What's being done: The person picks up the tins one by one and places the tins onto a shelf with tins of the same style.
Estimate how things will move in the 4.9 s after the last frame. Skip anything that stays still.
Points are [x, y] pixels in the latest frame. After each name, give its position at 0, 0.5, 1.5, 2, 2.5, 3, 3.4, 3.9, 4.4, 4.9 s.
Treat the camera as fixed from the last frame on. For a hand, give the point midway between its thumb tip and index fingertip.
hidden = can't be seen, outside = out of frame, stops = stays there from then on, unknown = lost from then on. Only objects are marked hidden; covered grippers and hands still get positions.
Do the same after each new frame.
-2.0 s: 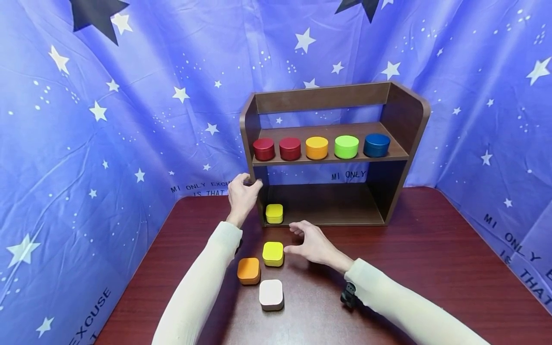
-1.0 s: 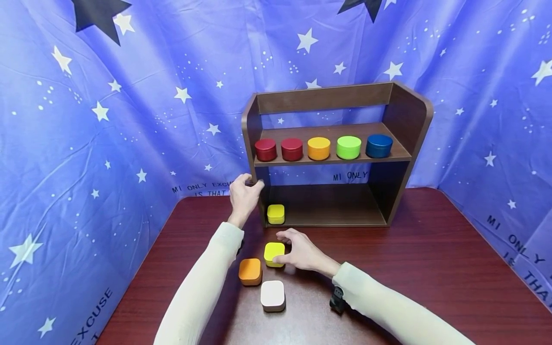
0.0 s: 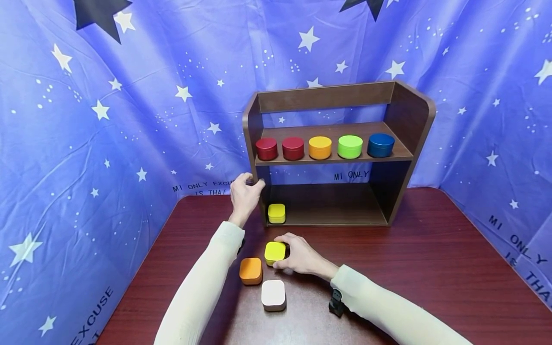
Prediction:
yellow square tin: [275, 253] [275, 253] [285, 244] [290, 234] [294, 224] [299, 217] stops
right hand: [277, 255] [277, 255] [287, 245] [293, 234] [297, 225] [301, 216] [303, 215] [303, 214] [303, 213] [309, 213]

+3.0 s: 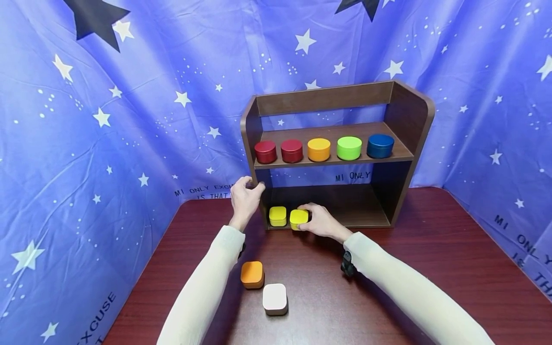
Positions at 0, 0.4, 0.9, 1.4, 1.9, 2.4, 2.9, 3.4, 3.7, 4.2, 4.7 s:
right hand: [302, 219] [304, 217] [304, 216] [304, 215] [310, 216] [318, 218] [318, 227] [308, 243] [302, 255] [294, 270] [287, 283]

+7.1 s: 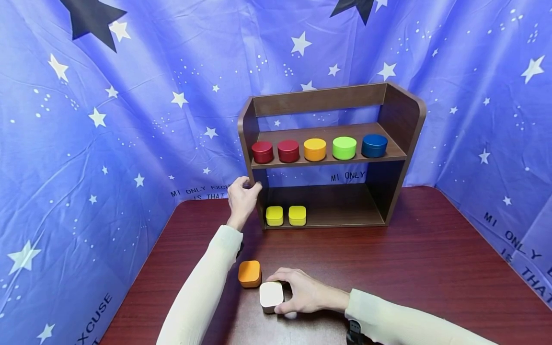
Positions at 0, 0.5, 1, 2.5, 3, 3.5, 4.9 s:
bronze metallic square tin: [272, 297] [275, 292] [283, 282] [313, 239] [320, 227] [325, 219] [324, 215]
right hand: [274, 300] [277, 295] [285, 284] [317, 240] [324, 228] [327, 218] [329, 214]

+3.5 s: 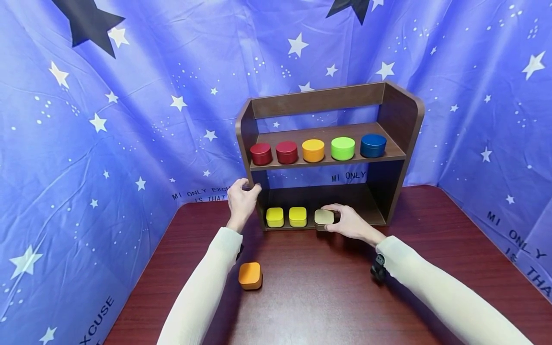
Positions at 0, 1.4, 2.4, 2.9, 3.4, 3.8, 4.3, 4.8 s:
right hand: [327, 219] [330, 215] [329, 216] [331, 213] [333, 213] [325, 223] [303, 244] [287, 259]

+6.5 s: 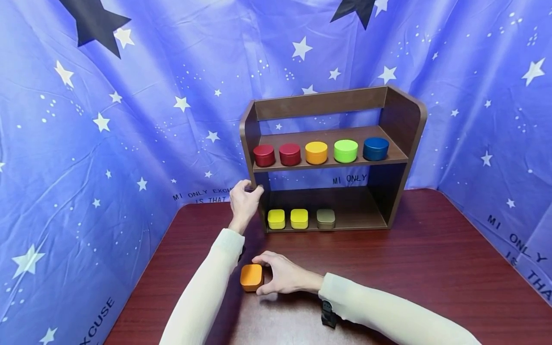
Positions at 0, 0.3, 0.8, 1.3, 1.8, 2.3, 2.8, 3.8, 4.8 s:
orange square tin: [252, 277] [251, 277] [251, 277] [251, 277] [251, 278] [252, 276] [258, 272] [278, 251] [313, 229]
right hand: [258, 280] [257, 279] [256, 279] [255, 279] [255, 280] [256, 278] [263, 273] [283, 253] [319, 229]

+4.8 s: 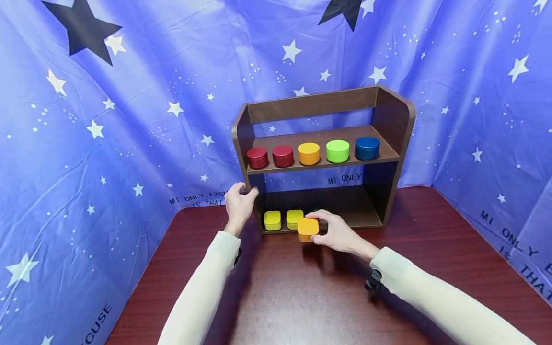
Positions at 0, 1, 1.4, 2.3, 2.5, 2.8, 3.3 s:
orange square tin: [308, 229] [338, 215] [347, 212] [351, 215] stops
right hand: [313, 229] [344, 214] [353, 212] [356, 214] stops

